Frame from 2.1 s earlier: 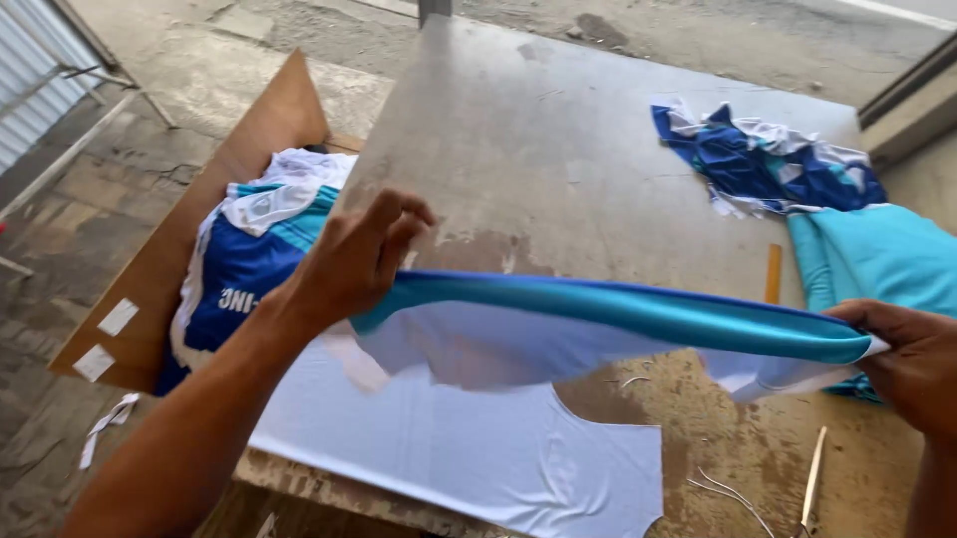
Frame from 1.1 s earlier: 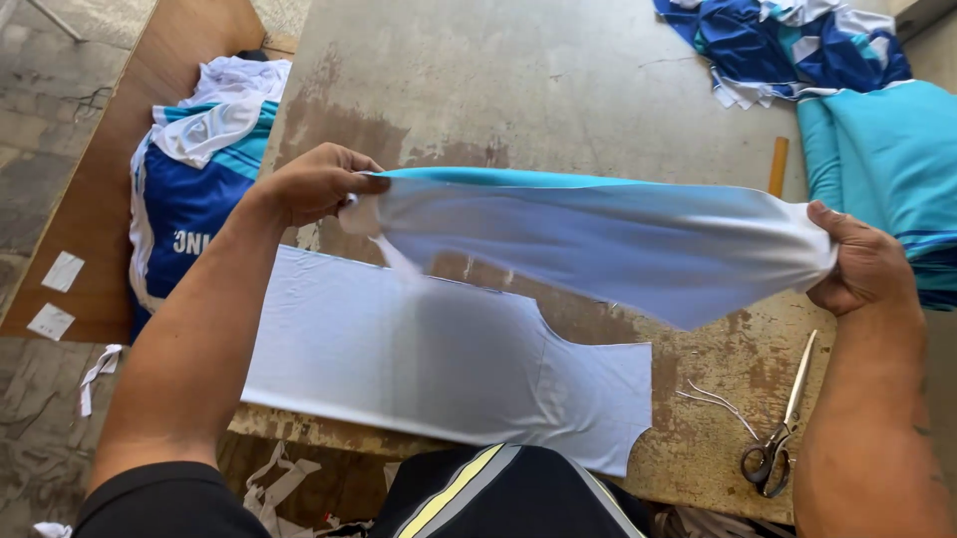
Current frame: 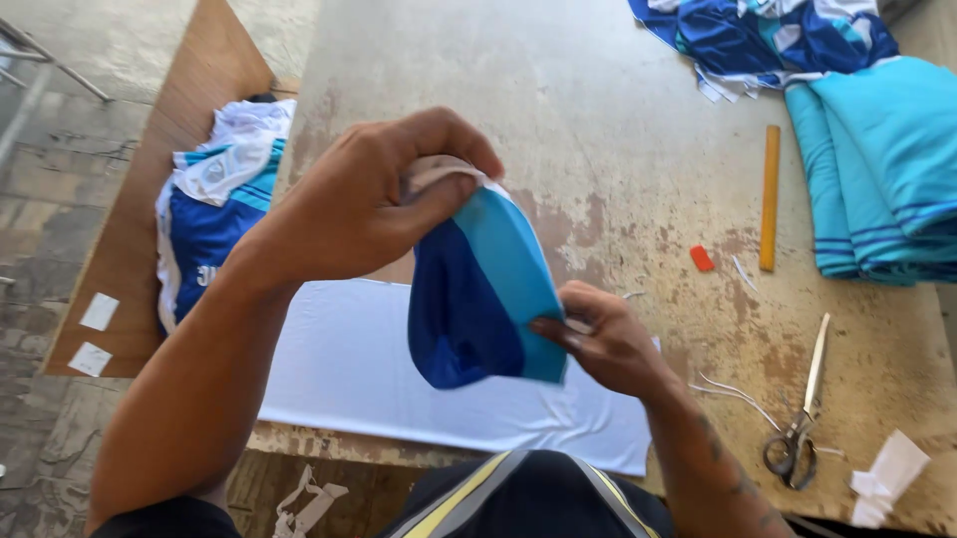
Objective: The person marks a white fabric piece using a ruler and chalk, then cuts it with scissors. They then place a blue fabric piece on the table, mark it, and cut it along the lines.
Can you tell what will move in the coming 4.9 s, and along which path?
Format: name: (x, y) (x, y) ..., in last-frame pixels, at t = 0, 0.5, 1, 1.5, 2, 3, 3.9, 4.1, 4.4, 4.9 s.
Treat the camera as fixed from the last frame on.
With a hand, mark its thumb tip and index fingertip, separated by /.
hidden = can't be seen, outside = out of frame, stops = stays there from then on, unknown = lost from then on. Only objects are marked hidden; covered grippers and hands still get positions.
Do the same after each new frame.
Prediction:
blue and turquoise fabric piece: (481, 291) (611, 233) (620, 239) (667, 273) (627, 293) (578, 199) (606, 193) stops
yellow ruler: (770, 197) (770, 197) (770, 197) (770, 197) (770, 197) (770, 197) (758, 88) (752, 113) (692, 59) (671, 76)
left hand: (468, 179)/(494, 173) (454, 194)/(437, 149) (485, 185)/(478, 171) (520, 240)/(509, 218) (542, 226)/(542, 212) (658, 217)/(667, 184) (518, 196)/(503, 179) (532, 204)/(518, 182) (595, 187)/(598, 162) (609, 198)/(604, 177)
right hand: (535, 327)/(533, 323) (759, 195)/(778, 171) (833, 177)/(831, 176) (829, 282)/(836, 275) (716, 242)/(718, 243) (651, 300)/(651, 284) (751, 218)/(789, 200) (758, 221)/(786, 212) (708, 199)/(691, 184) (682, 204)/(687, 186)

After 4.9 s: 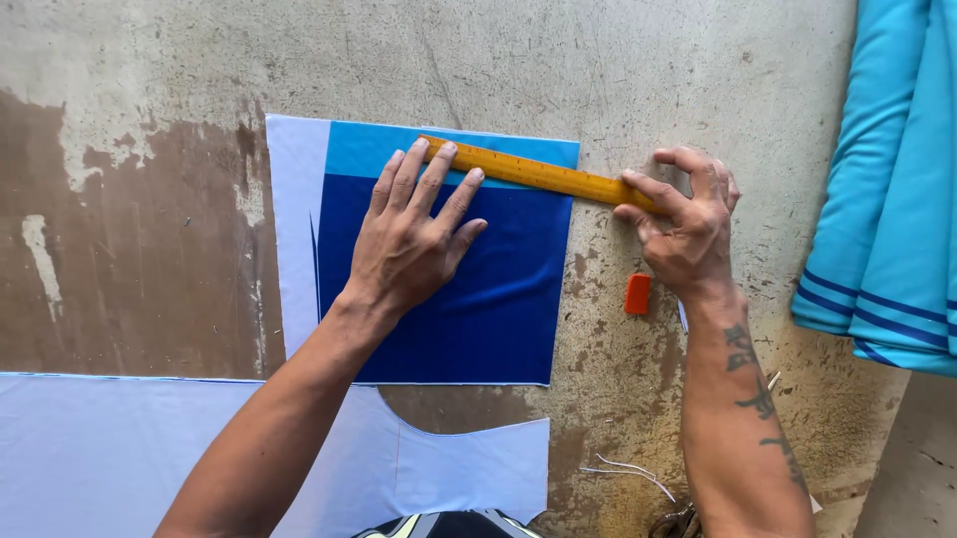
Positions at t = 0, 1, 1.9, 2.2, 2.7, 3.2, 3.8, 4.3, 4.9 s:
yellow ruler: (553, 178) (533, 147) (549, 150) (537, 132) (539, 156) (543, 137) (523, 134) (522, 139) (549, 152)
left hand: (486, 214)/(478, 173) (487, 210)/(462, 153) (485, 201)/(471, 147) (452, 208)/(430, 157) (458, 199)/(449, 155) (475, 198)/(456, 151) (475, 199)/(449, 148) (464, 172)/(454, 146) (420, 99)/(438, 116)
right hand: (615, 210)/(629, 175) (611, 171)/(622, 147) (621, 175)/(629, 156) (644, 157)/(638, 141) (602, 174)/(604, 136) (600, 158)/(611, 131) (590, 154)/(604, 130) (598, 155)/(608, 132) (625, 304)/(642, 301)

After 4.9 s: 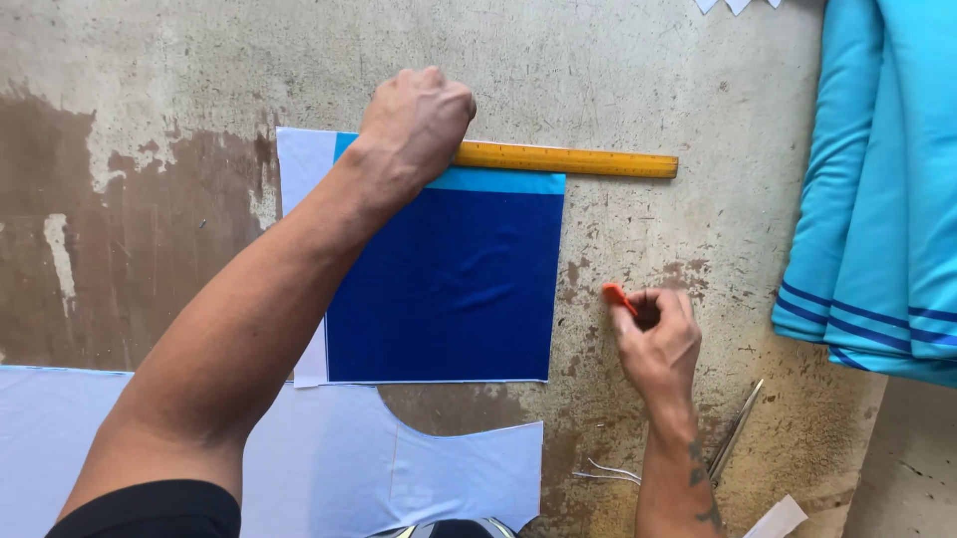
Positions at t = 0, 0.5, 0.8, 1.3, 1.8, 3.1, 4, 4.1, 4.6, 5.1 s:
yellow ruler: (550, 158) (553, 158) (548, 160) (558, 159) (551, 156) (513, 295) (524, 294) (525, 294) (573, 303) (626, 322)
orange-red tailor's chalk: (618, 297) (600, 214) (551, 184) (416, 155) (756, 210) (557, 438) (536, 341) (535, 339) (727, 417) (727, 417)
left hand: (430, 112)/(446, 129) (454, 166)/(457, 108) (463, 162)/(462, 38) (456, 154)/(461, 54) (466, 163)/(461, 53) (524, 330)/(534, 249) (523, 360)/(536, 255) (524, 360)/(537, 256) (583, 362)/(594, 264) (381, 399)/(365, 370)
right hand: (619, 309)/(634, 307) (611, 246)/(607, 224) (549, 192)/(561, 182) (432, 158)/(419, 157) (764, 219)/(762, 189) (579, 427)/(573, 420) (551, 349)/(545, 344) (558, 351)/(542, 342) (665, 427)/(698, 404) (550, 410)/(563, 376)

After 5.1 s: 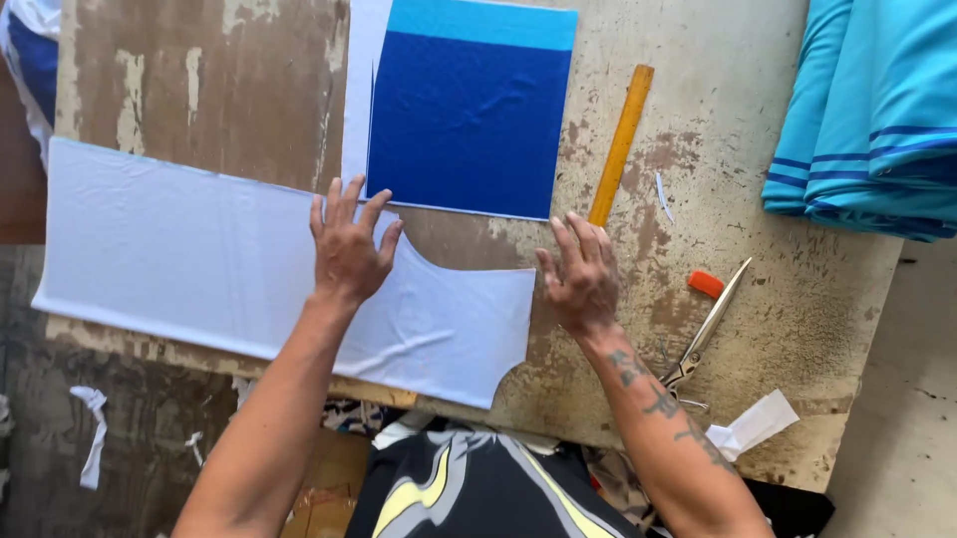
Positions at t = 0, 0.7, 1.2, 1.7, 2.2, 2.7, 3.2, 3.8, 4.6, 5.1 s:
white shirt panel: (277, 276) (249, 273) (282, 285) (313, 209) (298, 194) stops
orange-red tailor's chalk: (706, 284) (706, 284) (706, 284) (706, 284) (706, 284) (706, 284) (706, 284) (703, 284) (424, 118) (412, 118)
left hand: (400, 223)/(390, 194) (343, 221)/(332, 192) (323, 213)/(316, 205) (334, 107)/(342, 110) (370, 223)/(352, 166) (371, 264)/(350, 202) (378, 263)/(352, 199) (397, 183)/(388, 142) (422, 195)/(404, 137) (424, 196)/(406, 138)
right hand: (538, 249)/(552, 220) (537, 280)/(546, 273) (524, 268)/(525, 268) (534, 235)/(536, 232) (475, 282)/(507, 250) (475, 291)/(505, 254) (481, 294)/(522, 255) (711, 292)/(726, 268) (431, 119)/(436, 122) (419, 119)/(428, 124)

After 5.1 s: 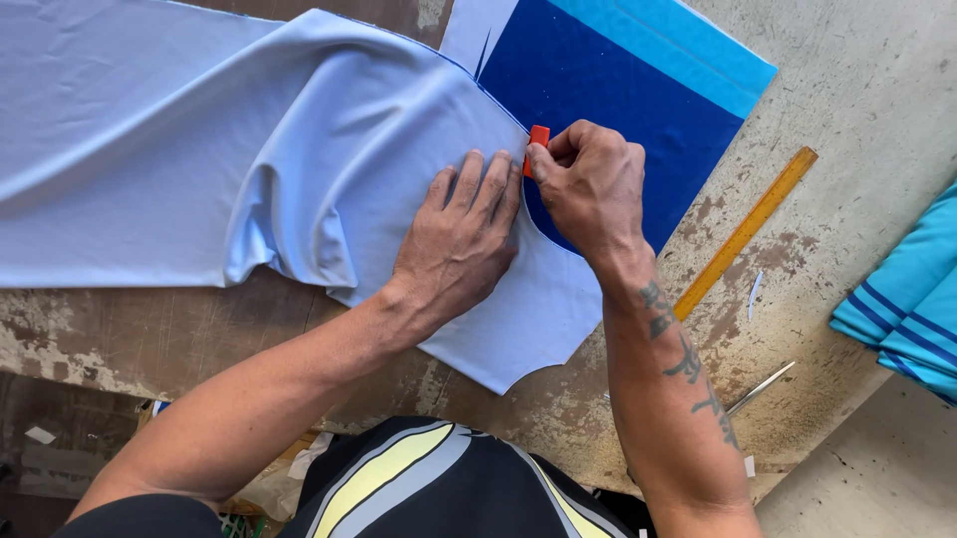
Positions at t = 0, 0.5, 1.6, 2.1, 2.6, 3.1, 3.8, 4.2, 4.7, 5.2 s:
yellow ruler: (743, 235) (743, 235) (743, 235) (711, 247) (640, 193) (505, 97) (525, 85) (529, 79) (532, 74) (545, 56)
orange-red tailor's chalk: (535, 149) (563, 229) (733, 328) (655, 317) (569, 306) (508, 310) (579, 126) (554, 85) (544, 98) (584, 49)
left hand: (510, 244)/(516, 171) (523, 248)/(519, 173) (580, 324)/(590, 271) (475, 168)/(502, 143) (466, 151)/(481, 134) (472, 147)/(546, 60) (486, 137)/(568, 46) stops
right hand: (537, 145)/(546, 155) (579, 244)/(572, 229) (733, 340)/(728, 323) (667, 343)/(692, 333) (543, 274)/(558, 278) (520, 308)/(532, 294) (569, 129)/(577, 134) (545, 83)/(552, 113) (533, 105)/(543, 127) (575, 53)/(582, 77)

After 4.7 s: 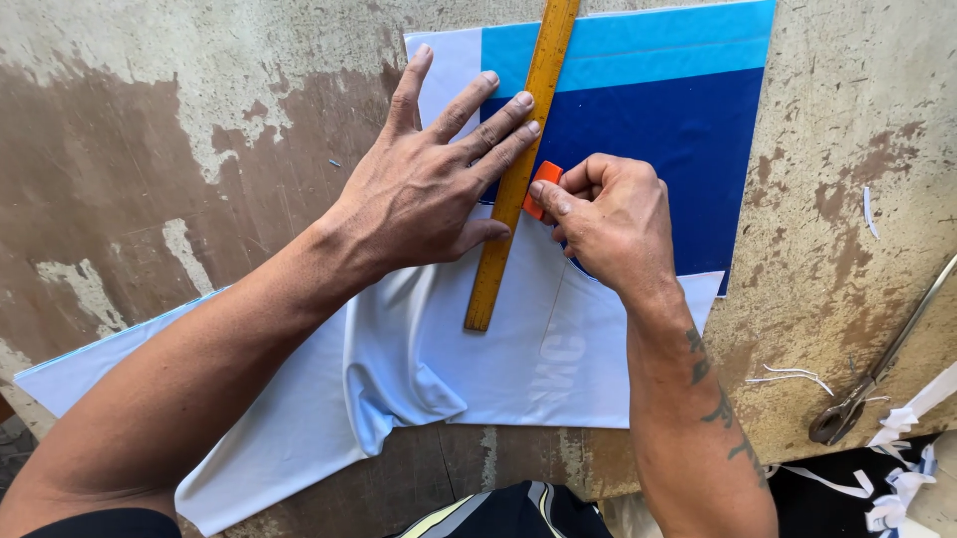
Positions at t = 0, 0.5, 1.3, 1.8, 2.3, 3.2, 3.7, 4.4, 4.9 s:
blue and turquoise fabric piece: (598, 131) (598, 131) (598, 131) (598, 131) (598, 131) (671, 261) stops
yellow ruler: (519, 164) (523, 146) (503, 16) (503, 10) outside hidden hidden hidden hidden
orange-red tailor's chalk: (543, 188) (557, 124) (587, 28) (572, 48) (767, 71) (801, 407) (670, 415) (650, 387) (665, 366)
left hand: (505, 231)/(536, 124) (505, 233)/(537, 122) (554, 77)/outside (548, 78)/outside unknown
right hand: (533, 186)/(554, 203) (548, 116)/(567, 137) (594, 33)/(595, 15) (578, 53)/(584, 48) (768, 54)/(782, 59) (812, 419)/(816, 383) (671, 415)/(676, 405) (651, 393)/(658, 387) (664, 375)/(670, 370)

